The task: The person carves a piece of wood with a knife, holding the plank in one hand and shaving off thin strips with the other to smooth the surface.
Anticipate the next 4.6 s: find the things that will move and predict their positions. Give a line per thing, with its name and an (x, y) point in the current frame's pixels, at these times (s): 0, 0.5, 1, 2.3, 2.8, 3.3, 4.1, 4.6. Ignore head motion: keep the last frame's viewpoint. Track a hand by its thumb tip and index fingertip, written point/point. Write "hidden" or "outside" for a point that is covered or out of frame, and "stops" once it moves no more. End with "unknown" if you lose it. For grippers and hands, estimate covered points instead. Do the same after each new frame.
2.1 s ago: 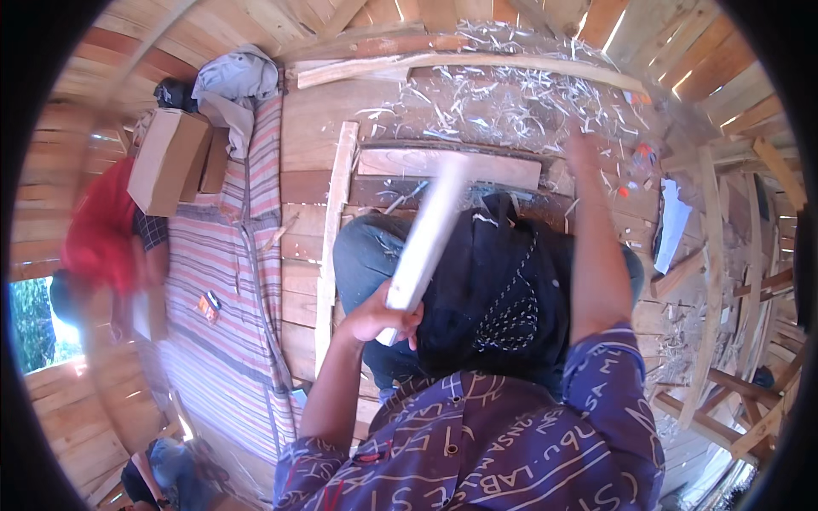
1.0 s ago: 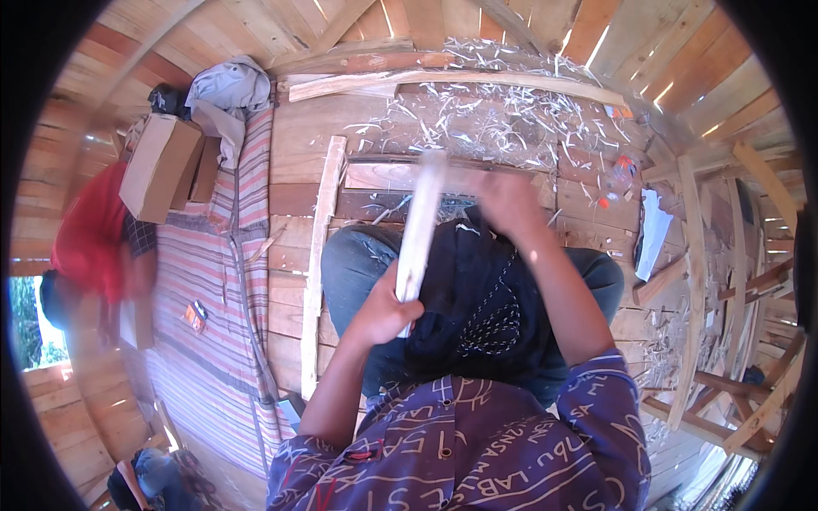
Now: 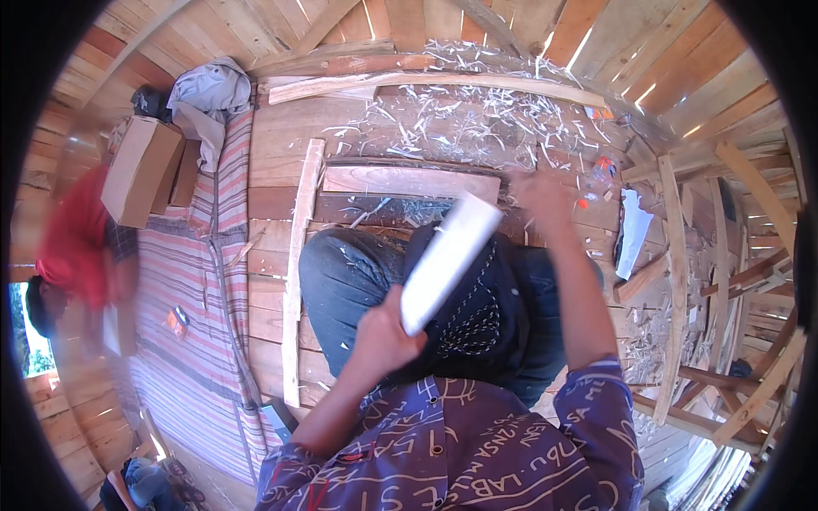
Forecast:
short pale wooden plank: (447, 264) (436, 242) (417, 233) (393, 249) (429, 269) (412, 249) (377, 247) (369, 249)
curved carving knife: (477, 232) (452, 241) (425, 251) (399, 250) (537, 144) (462, 216) (381, 267) (381, 266)
left hand: (416, 328)/(405, 300) (435, 318)/(411, 289) (411, 313)/(398, 277) (404, 317)/(392, 295) (415, 332)/(400, 315) (399, 317)/(385, 305) (375, 321)/(366, 293) (370, 319)/(357, 286)
right hand: (507, 175)/(525, 194) (557, 240)/(551, 265) (443, 268)/(467, 275) (417, 258)/(456, 257) (527, 135)/(537, 168) (473, 234)/(486, 251) (400, 279)/(435, 280) (400, 273)/(438, 266)

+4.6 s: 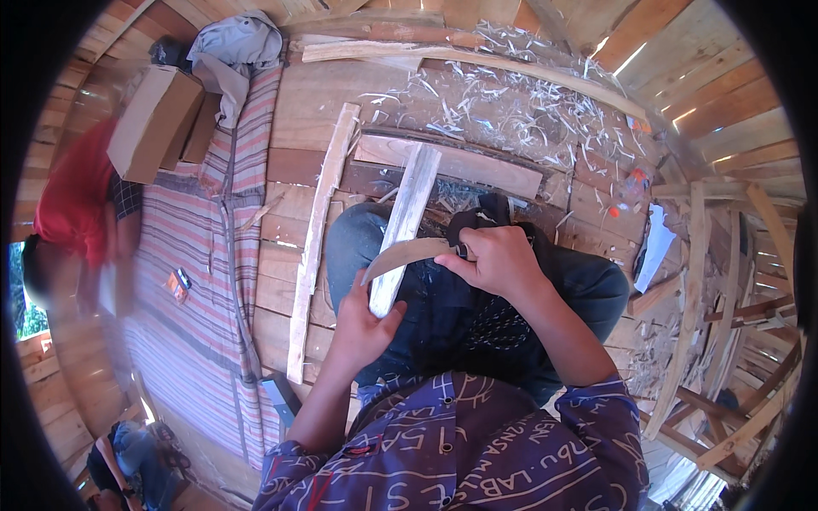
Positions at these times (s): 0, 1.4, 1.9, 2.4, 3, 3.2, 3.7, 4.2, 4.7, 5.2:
short pale wooden plank: (404, 230) (397, 226) (382, 220) (384, 217) (382, 216) (385, 219) (392, 220) (386, 220) (396, 220) (387, 222)
curved carving knife: (415, 250) (424, 237) (411, 201) (418, 199) (402, 219) (412, 217) (515, 117) (397, 207) (539, 138) (398, 202)
left hand: (399, 307)/(387, 269) (400, 304)/(393, 288) (397, 296)/(387, 280) (397, 295)/(388, 278) (399, 296)/(393, 282) (402, 297)/(392, 283) (400, 304)/(394, 288) (396, 307)/(393, 284) stops
right hand: (438, 261)/(475, 257) (448, 253)/(476, 254) (426, 208)/(460, 193) (433, 207)/(467, 205) (422, 231)/(460, 233) (433, 221)/(473, 218) (526, 137)/(538, 168) (420, 209)/(459, 200) (546, 158)/(558, 187) (430, 185)/(465, 189)

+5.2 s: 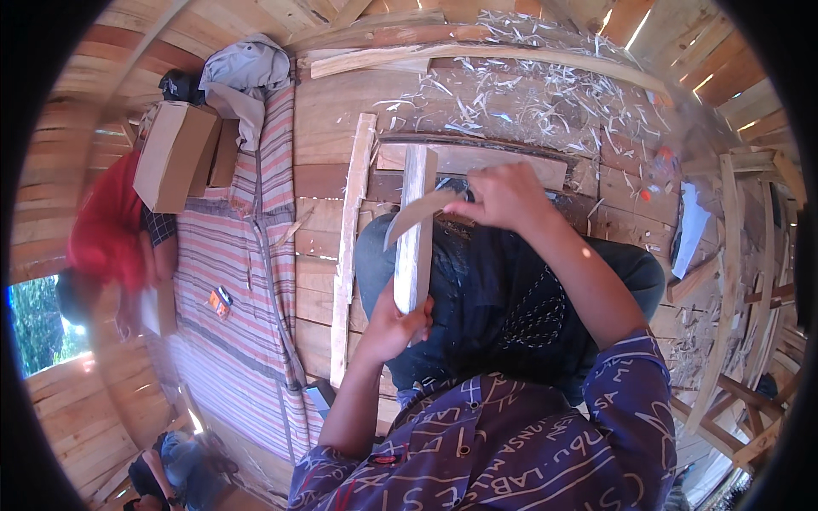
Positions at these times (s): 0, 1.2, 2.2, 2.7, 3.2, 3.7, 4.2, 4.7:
short pale wooden plank: (414, 229) (434, 236) (467, 316) (473, 259) (414, 224) (415, 237) stops
curved carving knife: (424, 207) (612, 122) (627, 211) (580, 163) (402, 269) (519, 133) (531, 105) (512, 189)
left hand: (421, 316)/(424, 283) (430, 326)/(437, 296) (440, 309)/(459, 270) (434, 326)/(415, 282) (415, 298)/(396, 272) (419, 308)/(390, 288) (428, 309)/(394, 292) (415, 316)/(392, 295)
right hand: (453, 188)/(490, 188) (603, 127)/(607, 157) (566, 243)/(579, 259) (528, 199)/(548, 224) (437, 278)/(466, 275) (529, 150)/(547, 171) (538, 119)/(559, 148) (521, 212)/(531, 226)

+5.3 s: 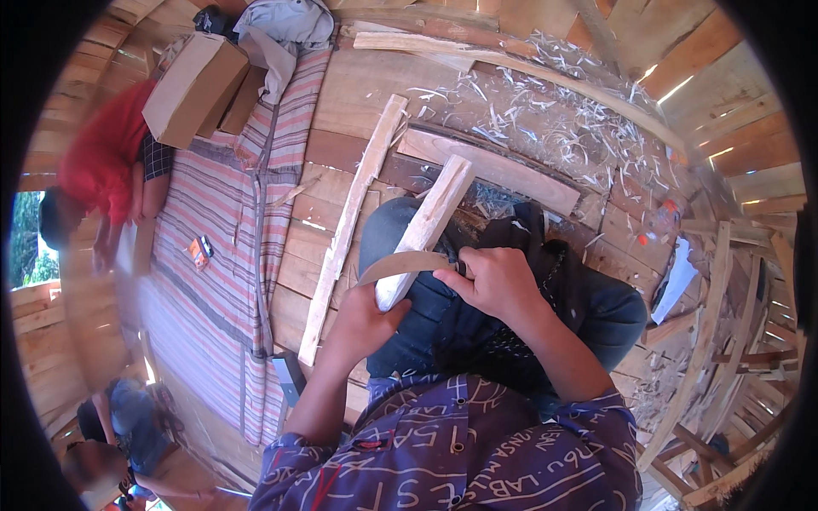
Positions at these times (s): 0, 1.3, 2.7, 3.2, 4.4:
short pale wooden plank: (426, 231) (425, 229) (429, 219) (444, 226) (426, 209)
curved carving knife: (413, 262) (468, 166) (456, 176) (547, 184) (451, 199)
left hand: (407, 304)/(401, 268) (422, 292)/(411, 265) (423, 290)/(409, 269) (415, 298)/(401, 268) (407, 290)/(394, 265)
right hand: (436, 278)/(472, 278) (483, 192)/(514, 211) (476, 187)/(510, 201) (553, 207)/(557, 229) (468, 210)/(504, 211)

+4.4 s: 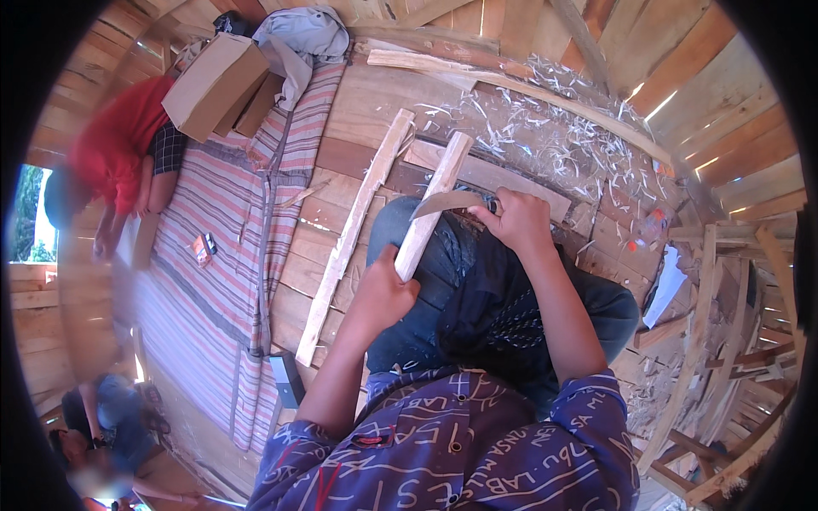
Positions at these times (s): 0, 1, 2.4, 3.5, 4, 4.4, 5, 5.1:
short pale wooden plank: (432, 207) (445, 224) (437, 223) (432, 229) (431, 225) (427, 217) (435, 216) (435, 216)
curved carving knife: (454, 201) (451, 228) (436, 252) (509, 223) (439, 238) (460, 199) (471, 199) (449, 215)
left hand: (412, 280)/(400, 259) (432, 293)/(398, 264) (439, 292)/(415, 271) (425, 304)/(409, 275) (413, 293)/(394, 272) (413, 290)/(399, 265) (419, 288)/(400, 267) (420, 287)/(399, 268)
right hand: (469, 210)/(502, 212) (480, 220)/(509, 232) (461, 263)/(496, 267) (519, 245)/(526, 263) (457, 249)/(490, 255) (475, 209)/(508, 211) (483, 218)/(506, 233) (468, 226)/(496, 236)

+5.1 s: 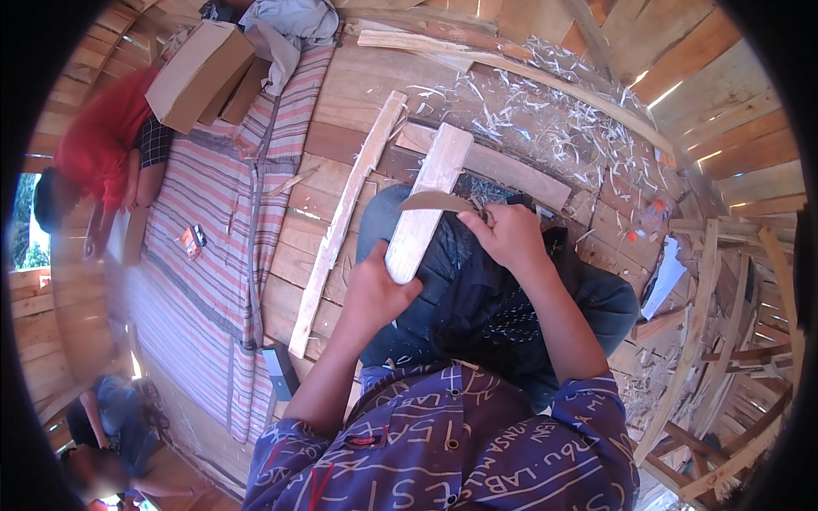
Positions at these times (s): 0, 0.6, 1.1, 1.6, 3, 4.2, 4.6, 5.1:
short pale wooden plank: (428, 203) (438, 209) (427, 213) (434, 216) (440, 216) (439, 213) (442, 213) (437, 207)
curved carving knife: (444, 202) (612, 178) (440, 200) (607, 177) (501, 192) (418, 235) (630, 161) (436, 229)
left hand: (412, 279)/(391, 259) (422, 287)/(401, 266) (418, 286)/(403, 271) (418, 291)/(407, 272) (421, 285)/(401, 263) (424, 281)/(403, 264) (425, 283)/(402, 271) (425, 276)/(402, 252)
right hand: (463, 214)/(493, 224) (616, 183)/(618, 199) (468, 216)/(495, 219) (603, 183)/(602, 208) (509, 217)/(527, 236) (443, 245)/(479, 249) (618, 166)/(619, 193) (459, 236)/(495, 235)

